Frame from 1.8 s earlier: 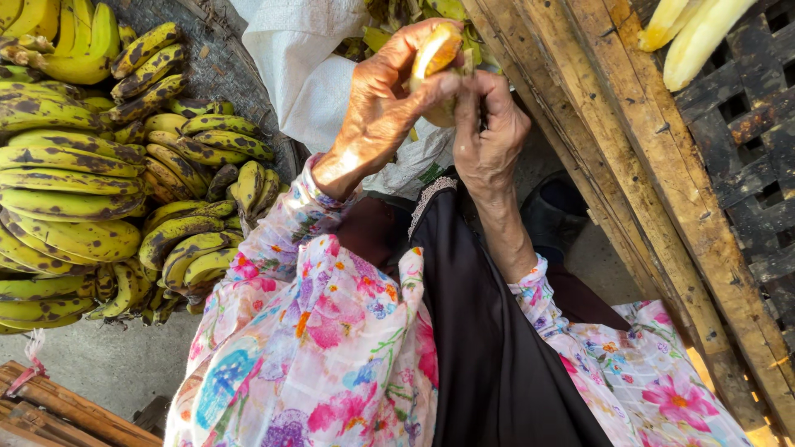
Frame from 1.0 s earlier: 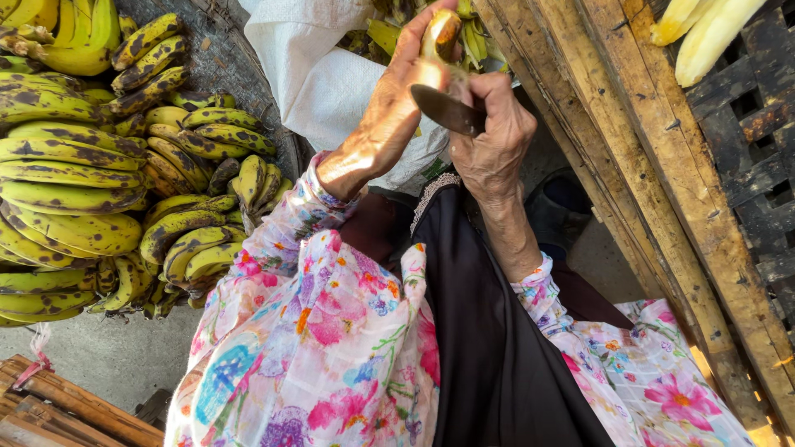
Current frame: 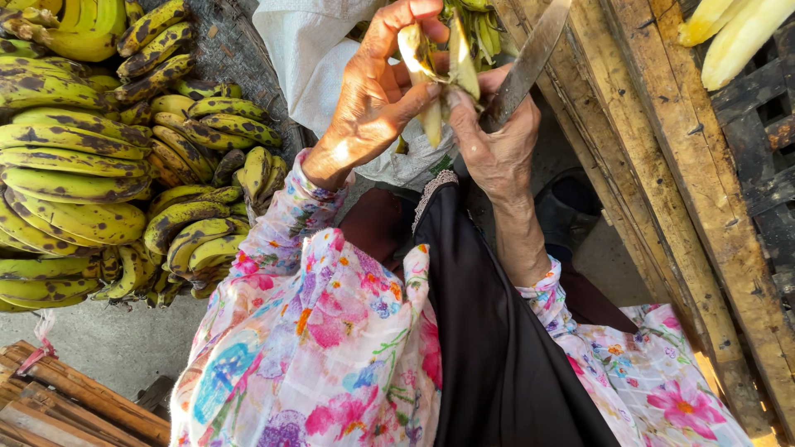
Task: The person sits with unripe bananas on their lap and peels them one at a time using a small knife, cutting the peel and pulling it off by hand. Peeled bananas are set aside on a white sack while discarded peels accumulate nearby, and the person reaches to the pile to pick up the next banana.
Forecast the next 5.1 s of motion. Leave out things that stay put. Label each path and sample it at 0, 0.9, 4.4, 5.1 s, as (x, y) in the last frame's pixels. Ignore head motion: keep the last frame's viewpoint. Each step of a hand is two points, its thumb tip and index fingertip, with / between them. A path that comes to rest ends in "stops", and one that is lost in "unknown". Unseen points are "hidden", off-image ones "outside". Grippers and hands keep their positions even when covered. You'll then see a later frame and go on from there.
small knife: (522, 72) (402, 75) (442, 33) (447, 42)
small spotted banana: (420, 68) (363, 10) hidden hidden
small spotted banana: (227, 107) (227, 107) hidden (427, 51)
left hand: (443, 87)/(430, 17) outside unknown
right hand: (456, 94)/(468, 89) (430, 113)/(426, 77) (458, 92)/(450, 45) (473, 89)/(482, 20)

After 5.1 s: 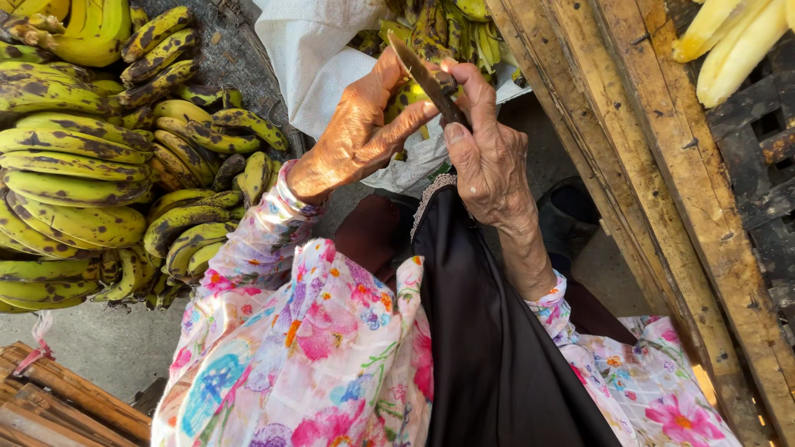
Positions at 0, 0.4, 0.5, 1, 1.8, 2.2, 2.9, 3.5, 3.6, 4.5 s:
small knife: (431, 84) (436, 69) (451, 78) (517, 87) (496, 88) (536, 70) (404, 99) (387, 76) (386, 71) hidden
small spotted banana: (414, 89) (412, 114) (410, 101) (303, 25) (428, 90) (373, 72) (387, 75) (402, 79) (407, 84) (420, 87)
left hand: (429, 109)/(430, 73) (440, 145)/(423, 82) (444, 120)/(422, 75) outside (451, 108)/(448, 61) (382, 58)/(381, 24) unknown
right hand: (456, 127)/(464, 65) (460, 123)/(448, 85) (469, 122)/(452, 85) (509, 132)/(494, 102) (458, 100)/(464, 91) (491, 83)/(507, 53) (432, 133)/(433, 99) (425, 124)/(436, 93) (425, 122)/(438, 88) (429, 116)/(457, 66)

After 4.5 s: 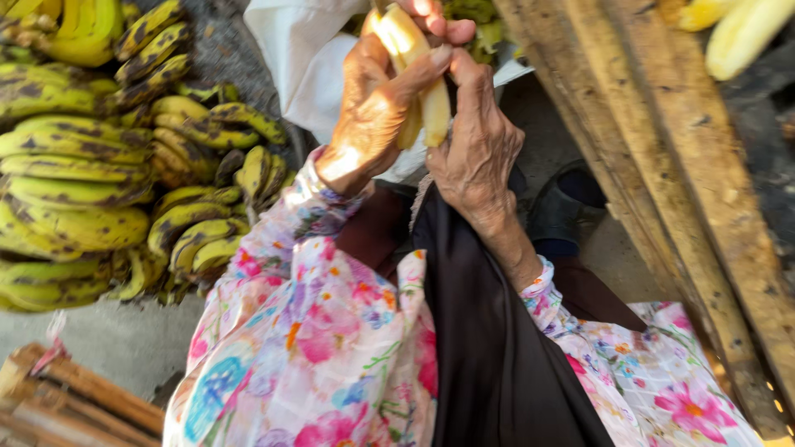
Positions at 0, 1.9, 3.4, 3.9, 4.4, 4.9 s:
small knife: hidden (415, 41) (479, 45) (446, 57) (461, 79) (557, 62)
small spotted banana: (250, 119) (250, 119) (310, 8) (399, 48) (404, 77) (405, 83)
right hand: (427, 102)/(454, 50) (432, 85)/(411, 52) (485, 87)/(471, 64) (426, 95)/(434, 64) (443, 74)/(454, 68) (486, 73)/(482, 68)

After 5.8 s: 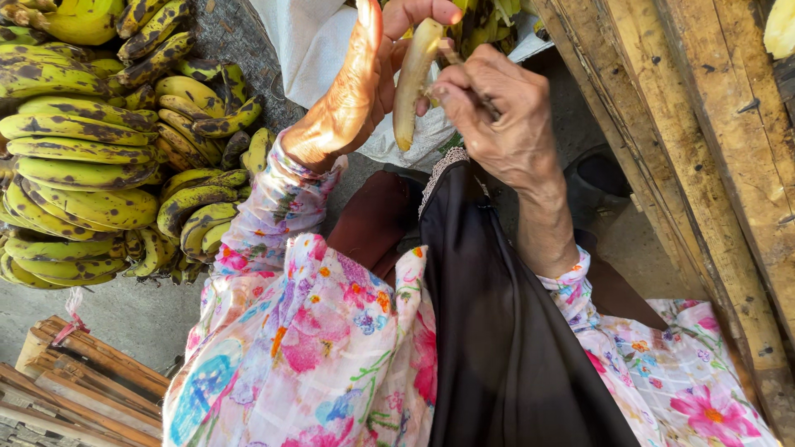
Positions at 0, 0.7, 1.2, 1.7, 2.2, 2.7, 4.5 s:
small knife: (466, 75) (414, 77) (392, 66) (385, 45) (431, 24) outside (421, 23)
small spotted banana: (414, 81) (367, 13) (377, 27) (406, 61) (415, 69) outside hidden
small spotted banana: (230, 122) (230, 122) (230, 122) (230, 122) (230, 122) (230, 122) (229, 26)
left hand: (359, 14)/(440, 22) outside outside outside/(391, 12) outside/(406, 38) outside outside
right hand: (441, 88)/(444, 85) (432, 100)/(422, 62) (423, 101)/(429, 59) (423, 97)/(441, 58) (428, 73)/(450, 35) (484, 55)/(516, 13) (426, 68)/(422, 8)

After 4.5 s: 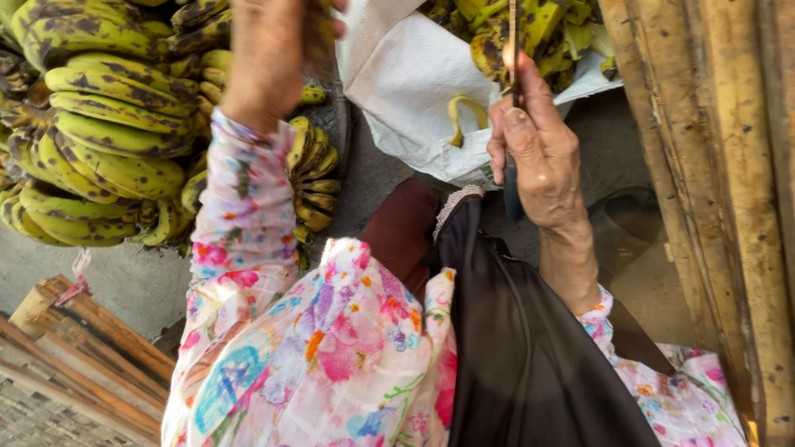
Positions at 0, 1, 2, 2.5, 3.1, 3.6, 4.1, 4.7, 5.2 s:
small knife: (513, 68) (478, 68) (588, 92) (508, 101) (608, 94) (534, 94) (463, 93) (438, 80) (444, 66)
small spotted banana: (318, 35) (467, 97) (389, 16) (493, 83) (484, 77) (432, 65) (447, 45) (462, 77) (477, 88)
left hand: outside (477, 137)/(477, 79) outside (475, 62)/(500, 43) (505, 119)/(496, 55) (418, 41)/(431, 14) outside outside/(450, 33) (434, 18)/(477, 43)
right hand: (511, 113)/(515, 52) (506, 127)/(503, 91) (553, 129)/(557, 88) (504, 112)/(522, 97) (537, 117)/(534, 107) (577, 83)/(575, 69) (495, 144)/(489, 108) (485, 135)/(494, 107) (481, 128)/(498, 101)

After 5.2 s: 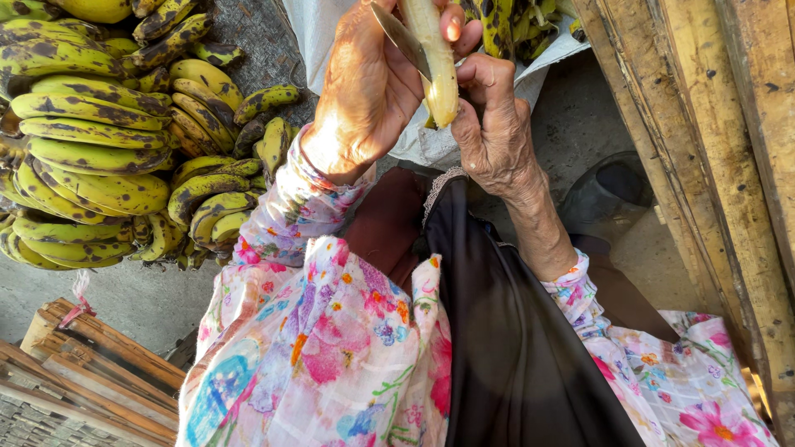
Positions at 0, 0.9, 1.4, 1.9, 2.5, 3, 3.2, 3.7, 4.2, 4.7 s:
small knife: (405, 43) (474, 9) (515, 30) (475, 54) (445, 40) (451, 27) (455, 28) (497, 40) (571, 58) (488, 36)
small spotted banana: (266, 101) (266, 101) hidden hidden (228, 53) (438, 16) (454, 31) (443, 67) outside (457, 52)
left hand: outside/(429, 14) (481, 42)/outside unknown
right hand: (451, 102)/(466, 73) (485, 72)/(519, 45) (519, 79)/(556, 47) (468, 95)/(481, 70) (462, 90)/(456, 49) (479, 90)/(499, 12) (481, 95)/(501, 17) (513, 86)/(497, 41) (568, 119)/(542, 75) (472, 90)/(491, 65)

